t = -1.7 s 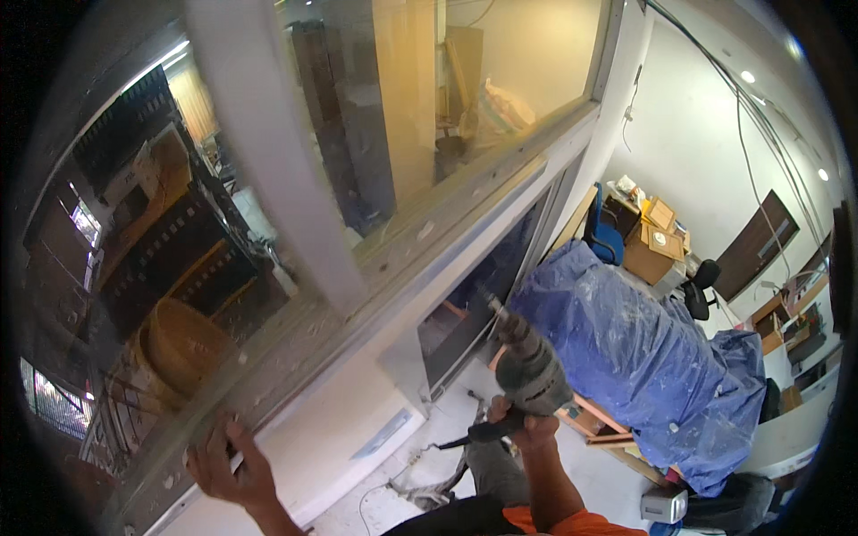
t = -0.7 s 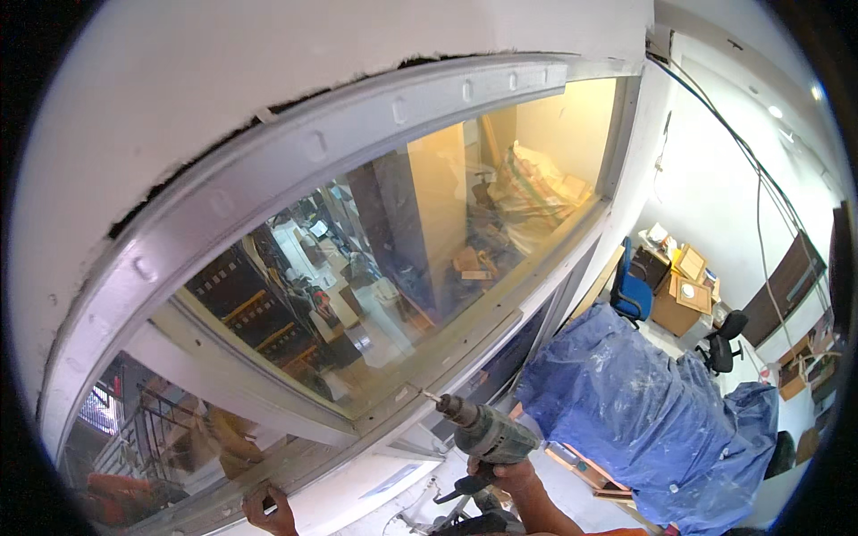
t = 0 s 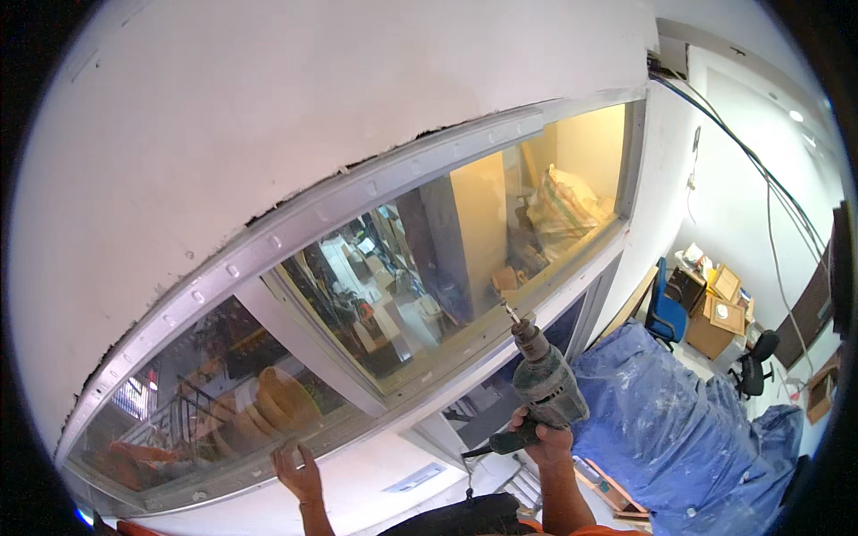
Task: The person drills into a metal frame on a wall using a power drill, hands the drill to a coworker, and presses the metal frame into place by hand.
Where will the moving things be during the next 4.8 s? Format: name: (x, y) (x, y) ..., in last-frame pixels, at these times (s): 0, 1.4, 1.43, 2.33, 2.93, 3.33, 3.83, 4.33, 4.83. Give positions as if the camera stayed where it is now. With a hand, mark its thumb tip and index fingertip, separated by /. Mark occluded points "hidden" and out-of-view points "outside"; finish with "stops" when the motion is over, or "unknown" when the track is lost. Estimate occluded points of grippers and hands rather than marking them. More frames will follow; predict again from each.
dark green corded power drill: (547, 386) (609, 272) (610, 273) (617, 267) (635, 261) stops
small dark screw: (501, 297) (459, 160) (458, 160) (446, 160) stops
left hand: (301, 446)/(298, 445) (456, 159)/(481, 159) (455, 160)/(481, 160) (446, 160)/(474, 153) (454, 159)/(480, 153) (453, 156)/(480, 154) stops
right hand: (541, 430)/(530, 394) (596, 342)/(610, 292) (596, 343)/(611, 292) (601, 349)/(622, 303) (614, 357)/(644, 306) (607, 355)/(641, 306) (607, 350)/(636, 303) (607, 352)/(635, 311) (608, 353)/(634, 312)

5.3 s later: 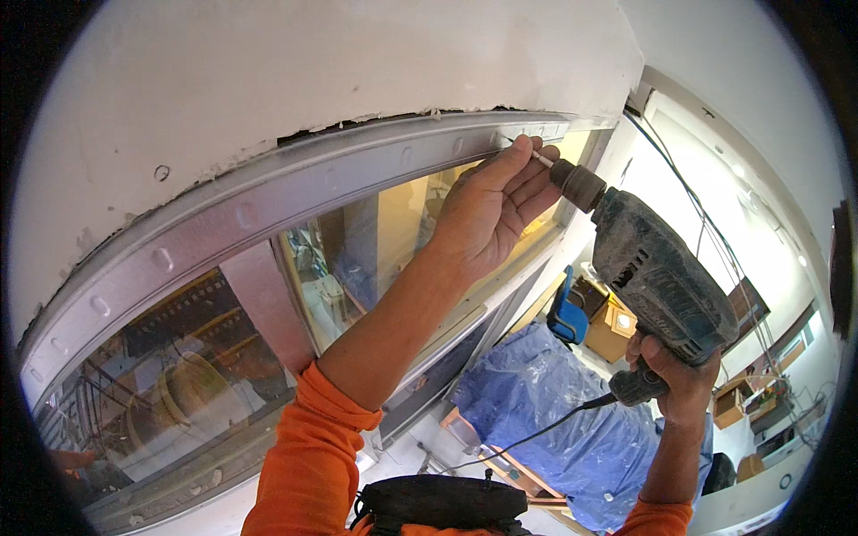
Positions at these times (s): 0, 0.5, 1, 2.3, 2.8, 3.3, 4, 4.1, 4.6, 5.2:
left hand: (519, 139)/(538, 147) (518, 138)/(539, 146) (518, 139)/(537, 146) (520, 138)/(538, 145) (519, 138)/(538, 146) (561, 156)/(585, 162) (626, 226)/(636, 229) stops

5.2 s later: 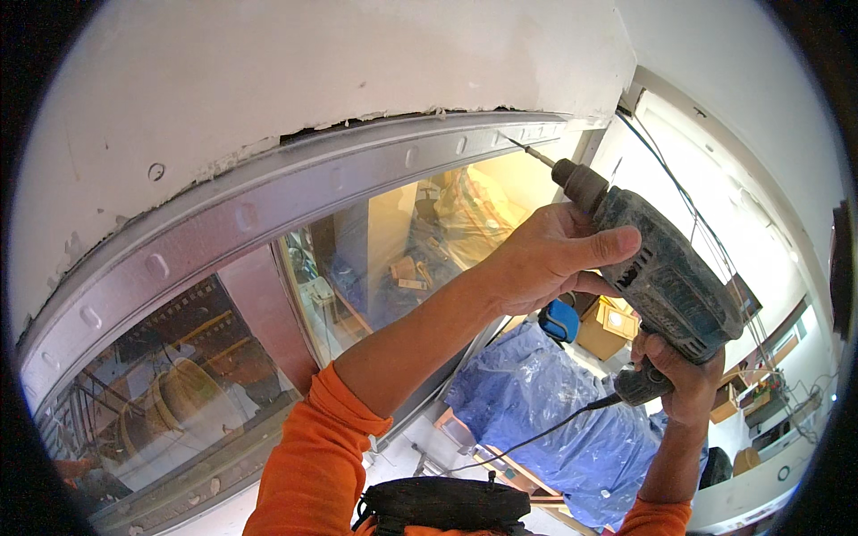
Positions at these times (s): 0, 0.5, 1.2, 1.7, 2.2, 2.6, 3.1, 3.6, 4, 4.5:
dark green corded power drill: (665, 272) (662, 273) (662, 272) (665, 275) (666, 275) (665, 274) (653, 273) (645, 267) (644, 256) (644, 255)
left hand: (629, 230)/(636, 229) (630, 231)/(635, 231) (631, 232)/(635, 234) (629, 232)/(639, 233) (631, 232)/(638, 235) (631, 233)/(637, 235) (616, 225)/(626, 230) (610, 222)/(617, 225) (607, 213)/(617, 217) (600, 213)/(612, 210)
right hand: (652, 338)/(662, 308) (645, 339)/(655, 312) (647, 342)/(662, 310) (646, 346)/(666, 308) (646, 346)/(664, 310) (648, 344)/(661, 312) (635, 339)/(649, 304) (633, 335)/(645, 290) (638, 333)/(645, 286) (640, 329)/(645, 287)

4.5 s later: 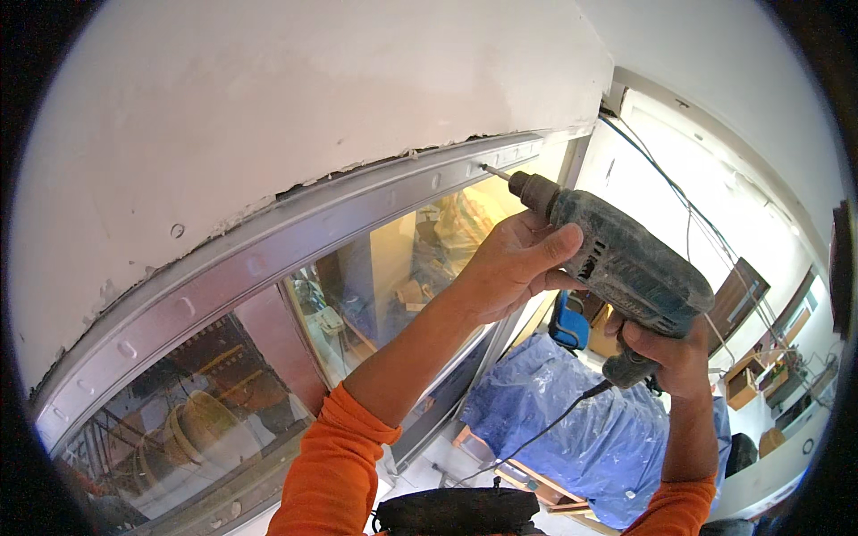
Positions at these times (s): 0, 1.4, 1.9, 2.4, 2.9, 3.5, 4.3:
dark green corded power drill: (622, 259) (627, 258) (628, 261) (627, 263) (629, 275) (598, 307) (564, 441)
small dark screw: (483, 166) (483, 165) (484, 167) (481, 169) (490, 168) (505, 179) hidden
left hand: (571, 226)/(588, 220) (561, 223)/(583, 210) (564, 228)/(583, 213) (568, 234)/(585, 218) (527, 192)/(555, 189) (498, 185)/(520, 184) (497, 409)/(501, 408)
right hand: (625, 330)/(628, 289) (628, 325)/(645, 280) (628, 331)/(644, 287) (627, 330)/(644, 297) (619, 336)/(632, 304) (599, 366)/(592, 322) (578, 472)/(561, 462)

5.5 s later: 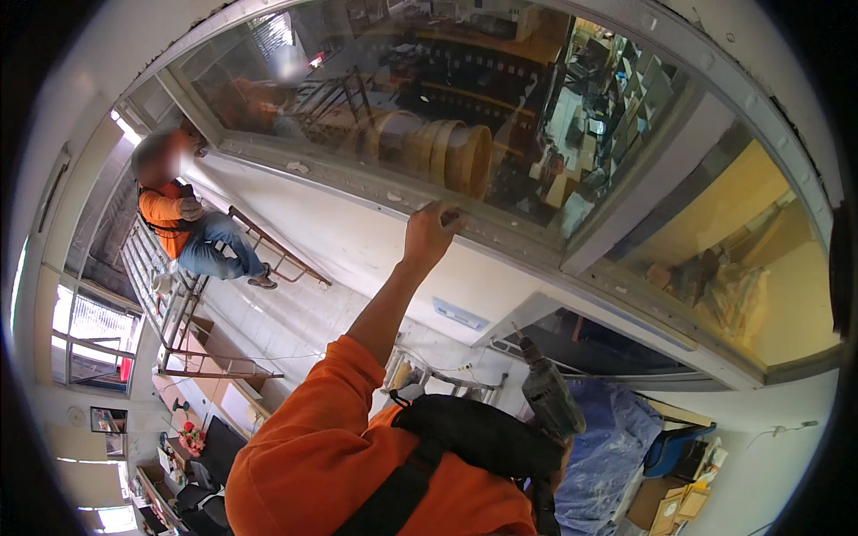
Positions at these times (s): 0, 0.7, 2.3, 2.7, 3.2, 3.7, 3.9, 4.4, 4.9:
dark green corded power drill: (552, 399) (536, 376) (520, 378) (533, 394) (538, 391) (636, 423) (642, 436) (771, 429) (795, 425)
small dark screw: hidden hidden hidden hidden (522, 304) (696, 304) (717, 327) (829, 267) (830, 257)
left hand: (463, 221)/(455, 207) (303, 226)/(311, 220) (436, 295)/(444, 293) (497, 291)/(505, 291) (519, 290)/(524, 288) (698, 304)/(696, 314) (723, 322)/(723, 332) (822, 266)/(822, 278) (824, 256)/(825, 265)
right hand: (537, 433)/(543, 414) (542, 395)/(548, 377) (509, 408)/(520, 386) (532, 421)/(543, 398) (537, 416)/(547, 399) (598, 445)/(618, 419) (606, 455)/(629, 426) (731, 449)/(758, 435) (757, 451)/(783, 436)

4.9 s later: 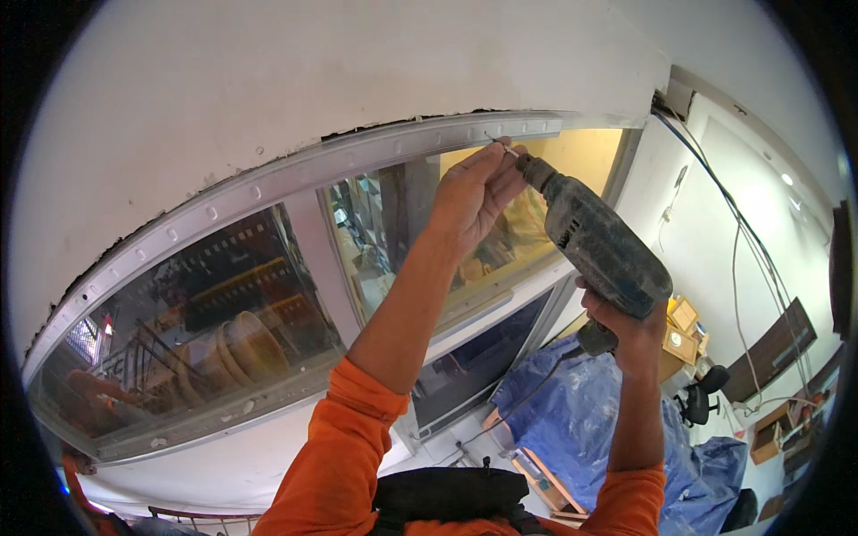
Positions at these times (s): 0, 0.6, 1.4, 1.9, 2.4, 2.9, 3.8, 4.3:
dark green corded power drill: (603, 245) (618, 228) (621, 227) (621, 227) (617, 228) (617, 227) (615, 226) (610, 227)
right hand: (592, 299)/(606, 261) (611, 281)/(624, 249) (613, 284)/(630, 254) (612, 287)/(629, 250) (609, 287)/(627, 252) (610, 287)/(624, 246) (610, 285)/(623, 247) (602, 282)/(613, 250)

